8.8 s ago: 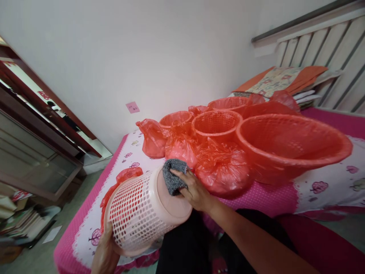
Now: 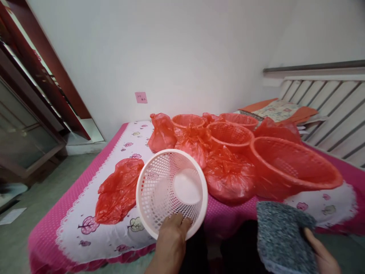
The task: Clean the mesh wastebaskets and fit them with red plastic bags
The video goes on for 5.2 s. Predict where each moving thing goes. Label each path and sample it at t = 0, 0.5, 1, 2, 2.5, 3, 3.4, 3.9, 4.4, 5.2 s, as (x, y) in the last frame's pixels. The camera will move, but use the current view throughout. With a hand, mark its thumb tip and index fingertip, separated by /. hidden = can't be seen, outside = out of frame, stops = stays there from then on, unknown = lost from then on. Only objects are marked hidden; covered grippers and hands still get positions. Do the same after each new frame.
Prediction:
pale pink mesh wastebasket: (172, 193) (172, 186) (160, 185) (156, 174) (158, 173) (159, 172) (161, 172) (167, 175) (172, 174) (172, 174)
grey cleaning cloth: hidden (290, 235) (283, 231) (230, 208) (213, 187) (201, 191) (204, 189) (202, 196) stops
left hand: (181, 227)/(190, 225) (180, 222)/(190, 221) (165, 216)/(174, 216) (163, 199)/(169, 202) (167, 198)/(171, 201) (167, 197)/(171, 200) (170, 196)/(174, 199) (178, 203)/(182, 201) (127, 222)/(126, 220) (120, 220)/(117, 210)

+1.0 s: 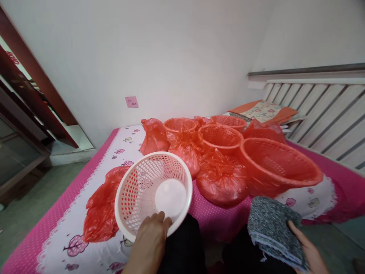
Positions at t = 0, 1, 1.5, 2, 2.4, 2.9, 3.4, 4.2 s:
pale pink mesh wastebasket: (154, 195) (150, 183) (151, 182) (152, 181) (154, 181) (161, 184) (165, 183) (165, 183)
grey cleaning cloth: (275, 231) (225, 214) (207, 193) (197, 196) (198, 195) (197, 204) stops
left hand: (160, 229)/(170, 227) (158, 210)/(164, 212) (161, 209)/(166, 211) (161, 207)/(166, 209) (164, 206)/(169, 208) (173, 213)/(177, 210) (120, 239)/(119, 236) (112, 236)/(109, 225)
right hand: (280, 217)/(271, 213) (223, 205)/(219, 207) (206, 188)/(202, 188) (199, 199)/(194, 185) (200, 196)/(197, 179) (187, 202)/(178, 195) (194, 202)/(190, 186) (205, 220)/(200, 215)

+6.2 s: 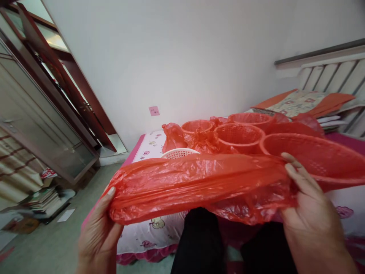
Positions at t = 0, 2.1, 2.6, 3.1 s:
red plastic bag: (202, 186) (227, 208) (228, 222) (241, 229)
left hand: (116, 188)/(113, 175) (158, 202)/(159, 208) (170, 214)/(168, 195) (168, 206)/(163, 198)
right hand: (285, 161)/(285, 152) (255, 202)/(246, 188) (272, 192)/(269, 187) (306, 195)/(283, 193)

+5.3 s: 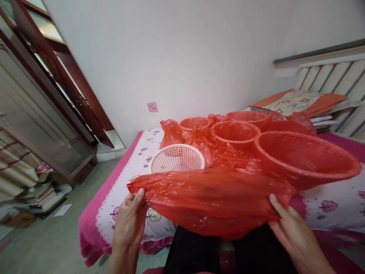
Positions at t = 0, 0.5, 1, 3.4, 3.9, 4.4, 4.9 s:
pale pink mesh wastebasket: (177, 160) (177, 160) (177, 160) (167, 173) (175, 176) stops
red plastic bag: (212, 201) (239, 213) (228, 222) hidden (209, 160) (180, 152) (183, 150)
left hand: (147, 187)/(145, 189) (153, 199)/(150, 191) (151, 195)/(147, 202) (166, 155)/(159, 149) (192, 174)/(197, 147) (160, 152)/(169, 149) (163, 140)/(168, 138)
right hand: (265, 194)/(263, 190) (294, 197)/(302, 195) (278, 205)/(278, 194) unknown

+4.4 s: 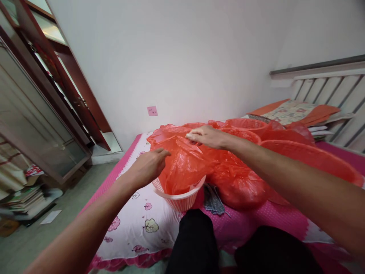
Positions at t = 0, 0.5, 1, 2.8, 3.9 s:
red plastic bag: (182, 160) (184, 157) (180, 155) (178, 181) (178, 182)
left hand: (162, 159)/(171, 156) (164, 146)/(169, 144) (146, 160)/(150, 164) (153, 183)/(149, 184) (169, 190)/(162, 194)
right hand: (186, 136)/(189, 144) (204, 138)/(205, 140) (207, 146)/(211, 149) (216, 185)/(217, 178) (211, 187)/(208, 184)

